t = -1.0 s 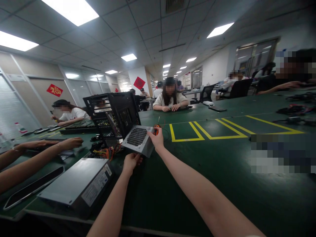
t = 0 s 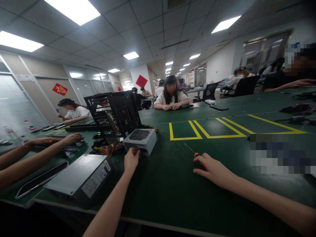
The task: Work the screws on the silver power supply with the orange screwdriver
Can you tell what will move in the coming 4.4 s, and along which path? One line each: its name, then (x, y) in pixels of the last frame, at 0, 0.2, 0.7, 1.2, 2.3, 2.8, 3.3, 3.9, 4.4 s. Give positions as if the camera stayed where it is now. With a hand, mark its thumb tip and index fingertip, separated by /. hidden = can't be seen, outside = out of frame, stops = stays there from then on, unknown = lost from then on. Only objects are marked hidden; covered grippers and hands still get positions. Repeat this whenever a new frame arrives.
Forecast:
silver power supply with large honeycomb grille: (141, 141) (141, 141) (141, 141) (141, 141) (142, 135) (119, 80) (100, 86) stops
silver power supply with plain top and round fan vent: (80, 179) (80, 179) (80, 179) (80, 179) (80, 179) (80, 179) (80, 179) (80, 179) (84, 169)
orange and black screwdriver: (197, 155) (193, 154) (161, 133) (133, 139) hidden hidden (113, 87) (131, 147) (111, 155)
left hand: (138, 151)/(137, 151) (138, 151)/(138, 151) (139, 149)/(139, 153) (123, 148)/(124, 150) (130, 133)/(127, 128) (99, 70)/(92, 65) (82, 82)/(74, 78) (71, 174)/(64, 167) (62, 180)/(62, 183)
right hand: (196, 171)/(194, 163) (195, 165)/(194, 164) (162, 135)/(159, 134) (136, 145)/(132, 145) unknown

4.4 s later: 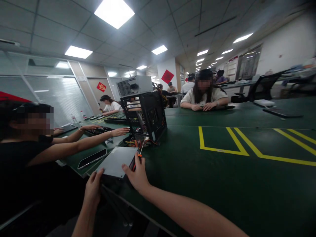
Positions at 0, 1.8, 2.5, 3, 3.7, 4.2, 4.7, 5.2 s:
silver power supply with plain top and round fan vent: (118, 163) (221, 156) stops
orange and black screwdriver: (140, 156) (305, 174) (298, 176) (298, 175) (286, 180) outside outside outside
right hand: (123, 167)/(136, 153) (288, 170)/(285, 156) (283, 175)/(276, 160) (284, 177)/(276, 163) (281, 192)/(264, 176) outside/(315, 217) outside/(294, 230) outside

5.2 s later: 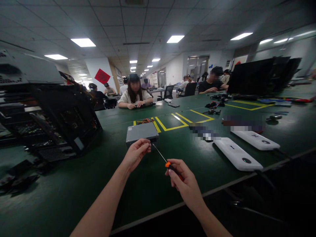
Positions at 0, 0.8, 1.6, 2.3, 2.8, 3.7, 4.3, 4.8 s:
orange and black screwdriver: (168, 165) (166, 165) (163, 163) (164, 163) (165, 161) (180, 165) (156, 167) (156, 167)
left hand: (149, 144)/(149, 142) (151, 145)/(152, 148) (146, 139)/(153, 141) (149, 146)/(150, 141) (152, 150)/(154, 149) (166, 180)/(162, 177) (146, 139)/(148, 144) (146, 140)/(148, 145)
right hand: (170, 169)/(167, 162) (168, 170)/(165, 164) (163, 164)/(161, 163) (163, 166)/(163, 162) (164, 166)/(164, 161) (178, 172)/(178, 164) (155, 170)/(153, 168) (155, 172)/(153, 169)

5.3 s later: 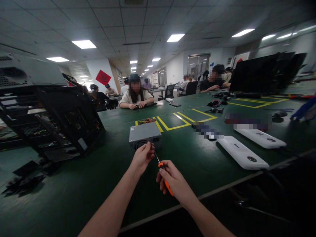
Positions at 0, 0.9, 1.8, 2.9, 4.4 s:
orange and black screwdriver: (161, 165) (159, 160) (159, 157) (161, 156) (153, 156)
left hand: (151, 142)/(153, 146) (152, 145)/(154, 142) (149, 145)/(151, 144) (143, 145)/(141, 136) (147, 146)/(147, 135)
right hand: (159, 168)/(158, 166) (157, 162)/(156, 162) (156, 158)/(158, 159) (161, 160)/(163, 154) (159, 185)/(151, 174)

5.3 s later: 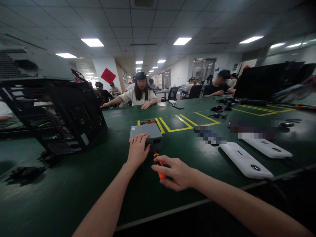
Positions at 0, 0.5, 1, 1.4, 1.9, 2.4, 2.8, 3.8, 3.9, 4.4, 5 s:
orange and black screwdriver: (156, 156) (155, 156) (156, 156) (155, 156) (158, 154) (163, 154) (156, 155) stops
right hand: (160, 184)/(155, 169) (159, 187)/(153, 171) (160, 185)/(153, 173) (159, 187)/(153, 173) (163, 180)/(159, 168) (162, 167)/(162, 161) (158, 175)/(154, 169) (159, 170)/(155, 167) (159, 172)/(154, 168) (159, 173)/(152, 170) (159, 173)/(155, 168)

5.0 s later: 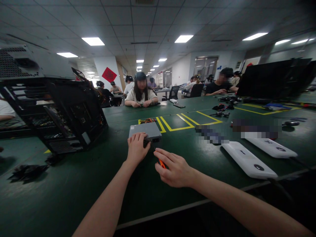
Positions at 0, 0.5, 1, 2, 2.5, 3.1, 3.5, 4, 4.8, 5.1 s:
right hand: (160, 172)/(156, 167) (161, 169)/(154, 167) (162, 167)/(155, 166) (163, 166)/(155, 165) (161, 174)/(156, 172) (157, 183)/(155, 169) (157, 184)/(157, 171) (158, 183)/(156, 171) (159, 178)/(157, 170) (161, 175)/(153, 170)

